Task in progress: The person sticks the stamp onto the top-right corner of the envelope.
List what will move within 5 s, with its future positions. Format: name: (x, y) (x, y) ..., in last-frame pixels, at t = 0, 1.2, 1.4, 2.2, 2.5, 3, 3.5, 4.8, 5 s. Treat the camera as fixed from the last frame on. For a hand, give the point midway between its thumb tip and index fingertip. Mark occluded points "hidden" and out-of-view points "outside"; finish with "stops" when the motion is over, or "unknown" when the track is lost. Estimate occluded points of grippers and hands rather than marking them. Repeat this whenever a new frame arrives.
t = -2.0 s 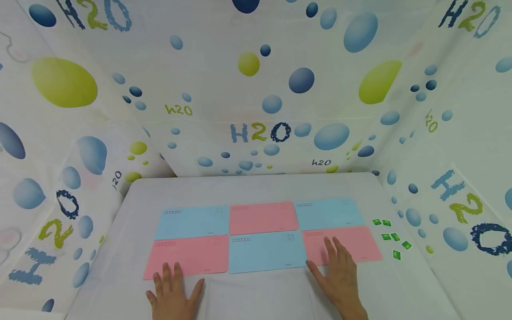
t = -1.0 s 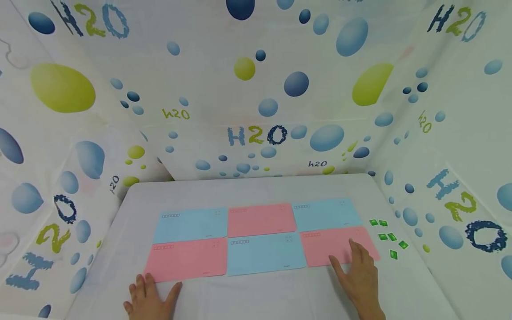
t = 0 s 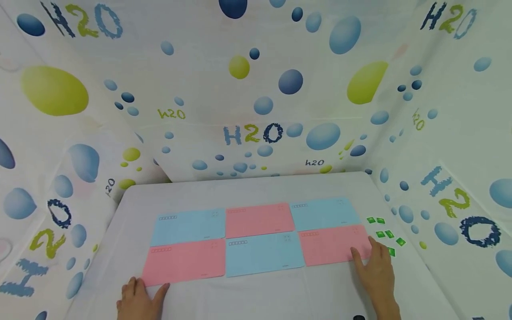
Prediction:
green postage stamp: (392, 252) (392, 252) (392, 252) (388, 249) (389, 251) (385, 246) (381, 239) (364, 232) (357, 231)
right hand: (356, 244) (389, 251) (389, 252) (387, 251) (390, 251) (386, 248) (380, 239) (362, 230) (355, 227)

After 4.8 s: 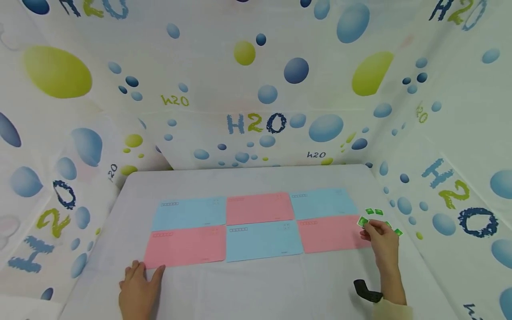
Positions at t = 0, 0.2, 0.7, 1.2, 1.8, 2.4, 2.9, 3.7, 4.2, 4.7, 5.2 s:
green postage stamp: (363, 222) (357, 220) (341, 217) (330, 215) (310, 213) (290, 213) (275, 214) (251, 216) (237, 219) (223, 224) (214, 228)
right hand: (361, 221) (354, 218) (338, 215) (326, 213) (307, 211) (287, 211) (272, 213) (246, 215) (233, 218) (219, 222) (210, 225)

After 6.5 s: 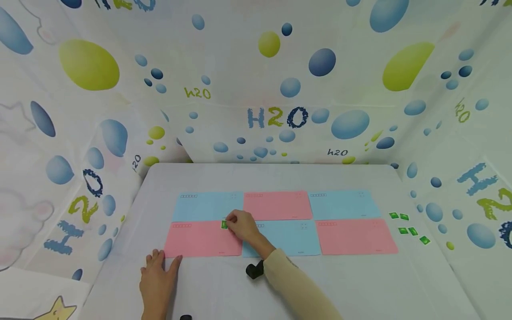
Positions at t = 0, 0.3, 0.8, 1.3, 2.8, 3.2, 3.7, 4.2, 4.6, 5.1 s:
right hand: (220, 222) (220, 222) (220, 222) (221, 223) (240, 210) (255, 206) (272, 203) (290, 204) (305, 206) (326, 206)

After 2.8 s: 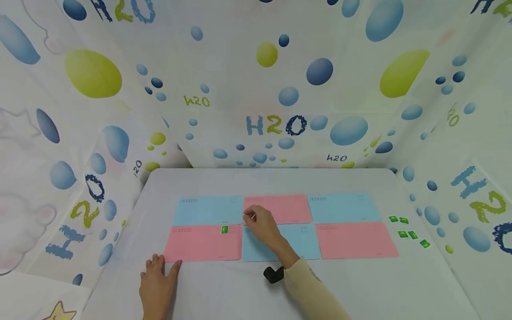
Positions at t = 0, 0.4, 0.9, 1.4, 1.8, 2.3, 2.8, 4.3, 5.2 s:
right hand: (238, 215) (253, 211) (270, 208) (288, 209) (303, 211) (324, 212) (352, 215) (394, 222) (390, 223)

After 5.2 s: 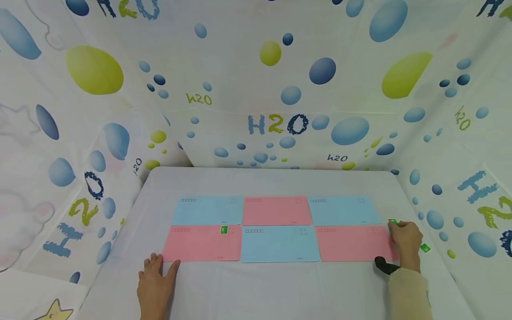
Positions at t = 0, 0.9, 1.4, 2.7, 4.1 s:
green postage stamp: (393, 221) (393, 219) (397, 220) (397, 216) (366, 211)
right hand: (390, 225) (392, 223) (393, 222) (392, 217) (361, 208)

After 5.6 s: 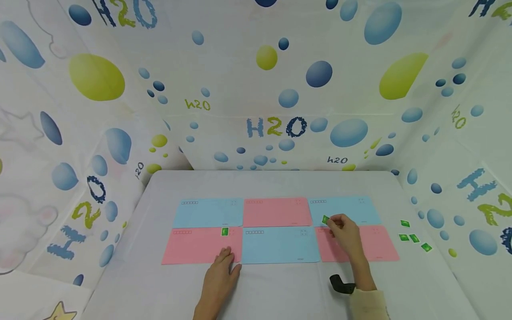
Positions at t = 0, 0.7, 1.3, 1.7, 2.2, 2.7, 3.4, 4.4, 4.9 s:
green postage stamp: (326, 220) (309, 225) (300, 231) stops
right hand: (322, 221) (305, 225) (297, 228) (295, 229) (294, 229) (293, 230) (293, 231) (305, 227) (321, 224)

